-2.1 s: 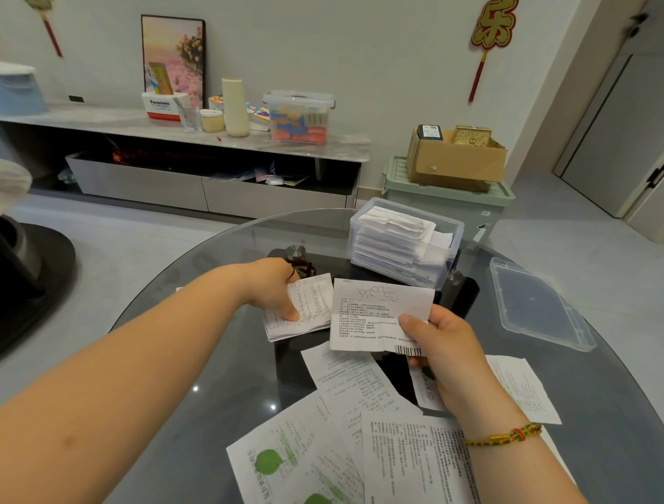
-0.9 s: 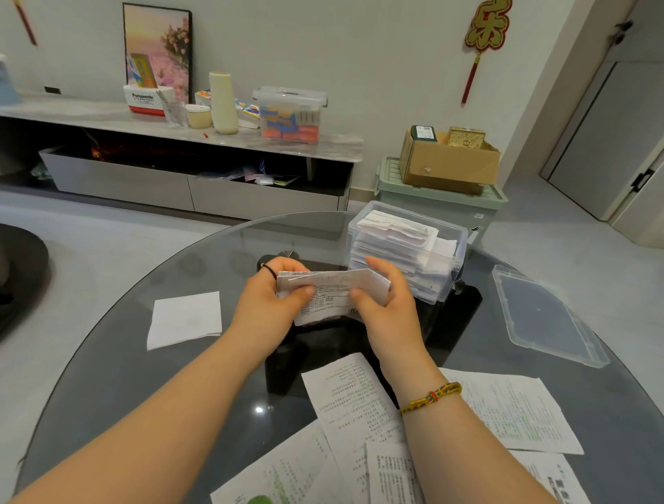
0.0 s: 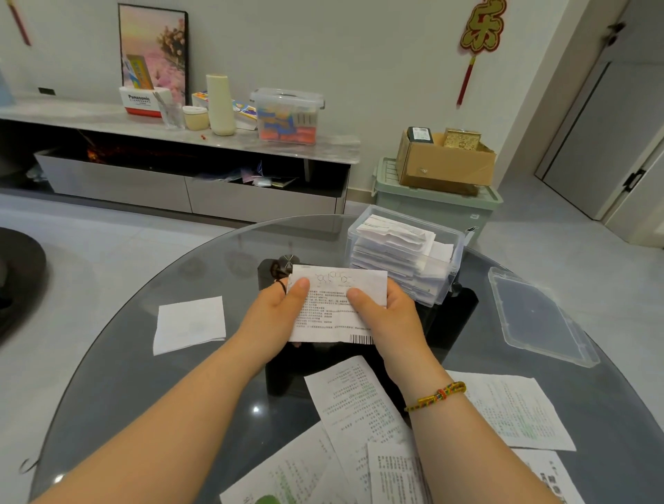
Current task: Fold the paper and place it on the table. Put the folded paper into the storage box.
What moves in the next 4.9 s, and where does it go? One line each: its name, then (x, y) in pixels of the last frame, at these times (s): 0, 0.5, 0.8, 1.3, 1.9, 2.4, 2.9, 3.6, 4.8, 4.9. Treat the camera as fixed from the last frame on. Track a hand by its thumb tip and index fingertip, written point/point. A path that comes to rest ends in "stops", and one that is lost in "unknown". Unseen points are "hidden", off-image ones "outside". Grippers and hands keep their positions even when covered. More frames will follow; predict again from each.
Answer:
folded white leaflets with barcode: (336, 304) (381, 233) (416, 211) (407, 232) (403, 249) (404, 240) (403, 231) stops
white leaflet with green leaf logo: (498, 409) (498, 409) (498, 409) (498, 409) (498, 409) (498, 409) (498, 409) (481, 411) (447, 409) (435, 414)
left hand: (311, 277)/(326, 286) (353, 221)/(353, 218) (385, 200)/(375, 180) (378, 216)/(375, 192) (383, 235)/(397, 224) (379, 221)/(388, 226) (391, 214)/(398, 204) (390, 405)/(374, 340) (393, 383)/(417, 389) (385, 403)/(405, 406)
right hand: (344, 287)/(347, 276) (400, 231)/(393, 217) (443, 210)/(435, 202) (439, 230)/(438, 204) (402, 250)/(393, 230) (419, 220)/(404, 214) (469, 227)/(451, 220) (460, 396)/(464, 341) (443, 340)/(452, 365) (431, 347)/(442, 374)

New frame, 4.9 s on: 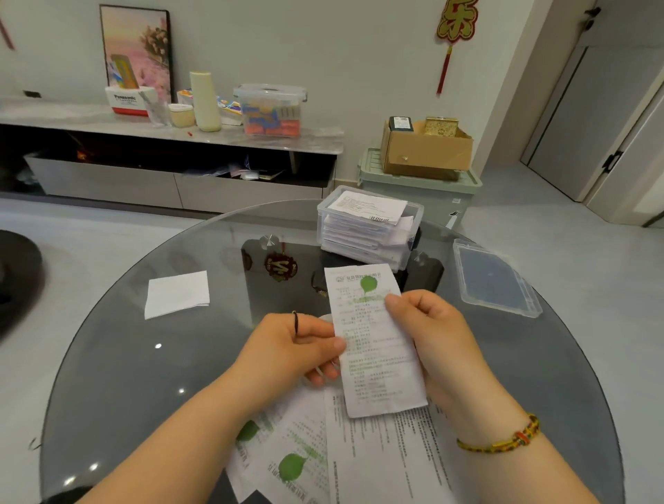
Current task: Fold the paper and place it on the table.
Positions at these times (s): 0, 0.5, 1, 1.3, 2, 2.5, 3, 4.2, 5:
stack of square folded white papers: (177, 293) (177, 293) (177, 293) (177, 293) (173, 293) (225, 308) (230, 307) stops
white leaflet with green leaf logo: (375, 340) (358, 327) (359, 338) (359, 360) (328, 304) (285, 293) (256, 306) hidden hidden
white leaflet with green leaf logo: (325, 344) (325, 344) (325, 344) (325, 344) (325, 344) (325, 344) (325, 344) (323, 357) (327, 359)
left hand: (341, 342)/(354, 340) (323, 332)/(330, 336) (318, 331)/(346, 319) (314, 331)/(337, 330) (175, 297)/(165, 283) (210, 308)/(214, 275) (210, 313)/(226, 286) (309, 387)/(307, 323) (311, 376)/(308, 318)
right hand: (380, 295)/(386, 314) (364, 325)/(351, 322) (358, 322)/(341, 319) (365, 320)/(349, 339) (326, 297)/(316, 267) (282, 274)/(287, 276) (263, 282)/(260, 292) (321, 360)/(342, 342) (326, 325)/(334, 334)

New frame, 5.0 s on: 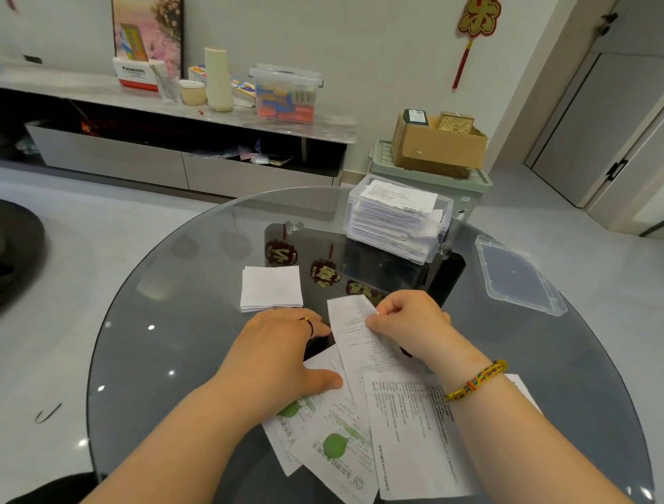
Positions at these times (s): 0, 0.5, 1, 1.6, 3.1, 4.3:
white leaflet with green leaf logo: (365, 345) (361, 311) (381, 330) (348, 304) (277, 287) (277, 287)
large white leaflet with black text: (431, 434) (431, 434) (431, 434) (431, 434) (431, 434) (460, 370)
left hand: (353, 360)/(346, 304) (335, 298)/(358, 323) (315, 311)/(349, 315) (247, 271)/(249, 238) (323, 307)/(339, 288) (435, 326)/(432, 331)
right hand: (359, 311)/(371, 321) (351, 302)/(344, 290) (368, 296)/(358, 288) (360, 289)/(362, 295) (423, 331)/(417, 304) (516, 295)/(508, 286)

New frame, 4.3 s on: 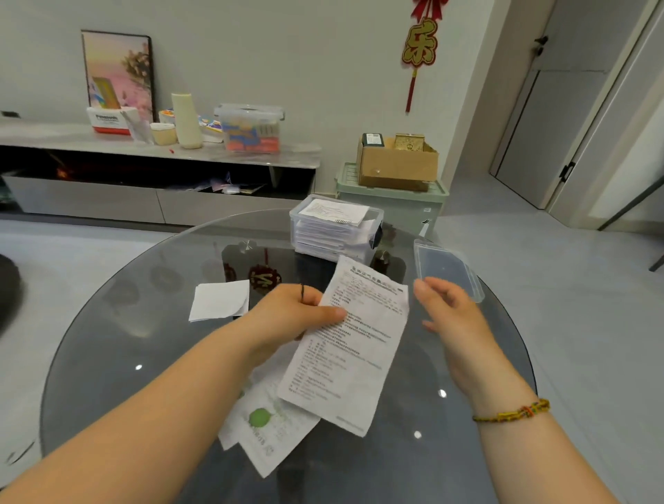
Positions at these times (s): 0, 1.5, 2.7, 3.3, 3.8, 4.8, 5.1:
large white leaflet with black text: (348, 343) (289, 315) (291, 316) (285, 287) (279, 295) (272, 285) (272, 285)
white leaflet with green leaf logo: (272, 410) (272, 410) (272, 410) (272, 410) (272, 410) (291, 382) (301, 362)
white leaflet with green leaf logo: (241, 407) (241, 407) (241, 407) (241, 407) (241, 407) (263, 322) (260, 331)
left hand: (345, 314)/(345, 319) (291, 311)/(277, 259) (287, 318)/(284, 308) (217, 276)/(228, 271) (284, 344)/(278, 310) (272, 320)/(262, 325) (271, 323)/(264, 325)
right hand: (412, 282)/(412, 276) (321, 312)/(308, 313) (330, 304)/(318, 297) (312, 282)/(314, 266) (311, 282)/(331, 258) (308, 327)/(314, 320) (329, 314)/(328, 313)

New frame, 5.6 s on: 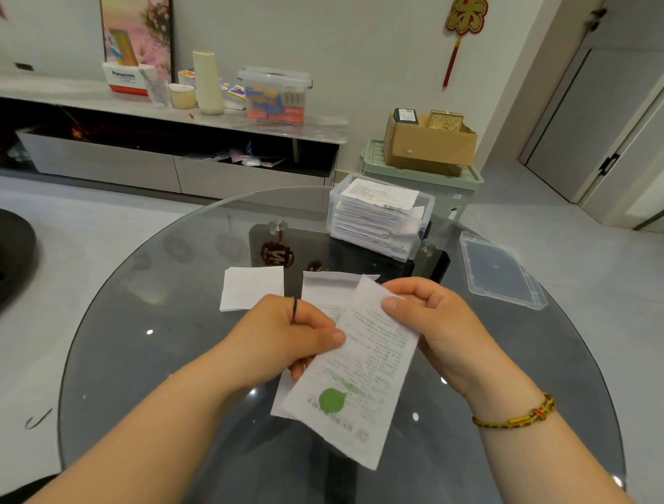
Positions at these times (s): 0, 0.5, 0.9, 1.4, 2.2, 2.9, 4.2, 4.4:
white leaflet with green leaf logo: (356, 369) (362, 341) (355, 356) (386, 380) (394, 381) (398, 391) stops
white leaflet with green leaf logo: (296, 379) (296, 379) (296, 379) (312, 370) (314, 360) (333, 314) (399, 377) (399, 388)
left hand: (343, 333)/(345, 345) (315, 309)/(334, 309) (323, 301)/(324, 317) (311, 345)/(294, 342) (295, 333)/(291, 347) (310, 294)/(306, 305) (370, 348)/(376, 337) (377, 358)/(369, 337)
right hand: (376, 300)/(373, 293) (369, 313)/(362, 321) (366, 326)/(360, 318) (381, 345)/(383, 345) (388, 345)/(379, 336) (371, 289)/(346, 308) (402, 345)/(412, 343) (393, 353)/(399, 352)

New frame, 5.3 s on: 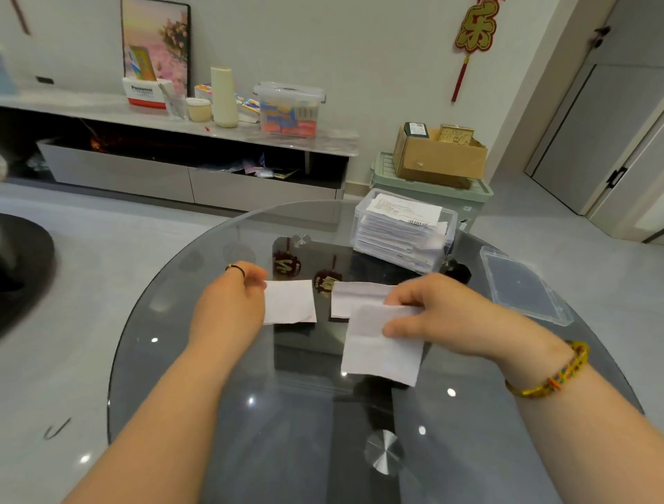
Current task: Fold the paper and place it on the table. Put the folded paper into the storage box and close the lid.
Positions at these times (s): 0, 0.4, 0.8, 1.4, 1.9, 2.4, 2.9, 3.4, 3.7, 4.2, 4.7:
stack of square folded white papers: (287, 301) (286, 303) (284, 305) (283, 307) (282, 282) (280, 289) (286, 288) (305, 289) (349, 233) (394, 205) (387, 220)
large white leaflet with black text: (360, 295) (360, 295) (360, 295) (360, 295) (360, 295) (358, 311) (366, 320) (378, 331) (434, 283) (459, 240) (421, 206)
white leaflet with green leaf logo: (383, 346) (281, 294) (285, 303) hidden hidden hidden hidden hidden hidden hidden hidden
white leaflet with green leaf logo: (383, 344) (281, 293) (286, 301) hidden hidden hidden hidden hidden hidden hidden hidden
left hand: (246, 284)/(264, 271) (223, 293)/(241, 272) (243, 289)/(249, 272) (265, 293)/(249, 247) (267, 274)/(266, 246) (266, 278)/(264, 252) (272, 277)/(266, 253) (283, 282)/(293, 274) (326, 221)/(337, 212) (381, 191)/(381, 184) (379, 210)/(373, 190)
right hand: (373, 331)/(382, 332) (275, 278)/(274, 275) (278, 296)/(282, 282) (273, 297)/(273, 294) (278, 256)/(272, 249) (339, 300)/(345, 295) (348, 309)/(350, 288) (374, 303)/(373, 299) (433, 259)/(436, 253) (453, 217)/(457, 211) (419, 185)/(410, 180)

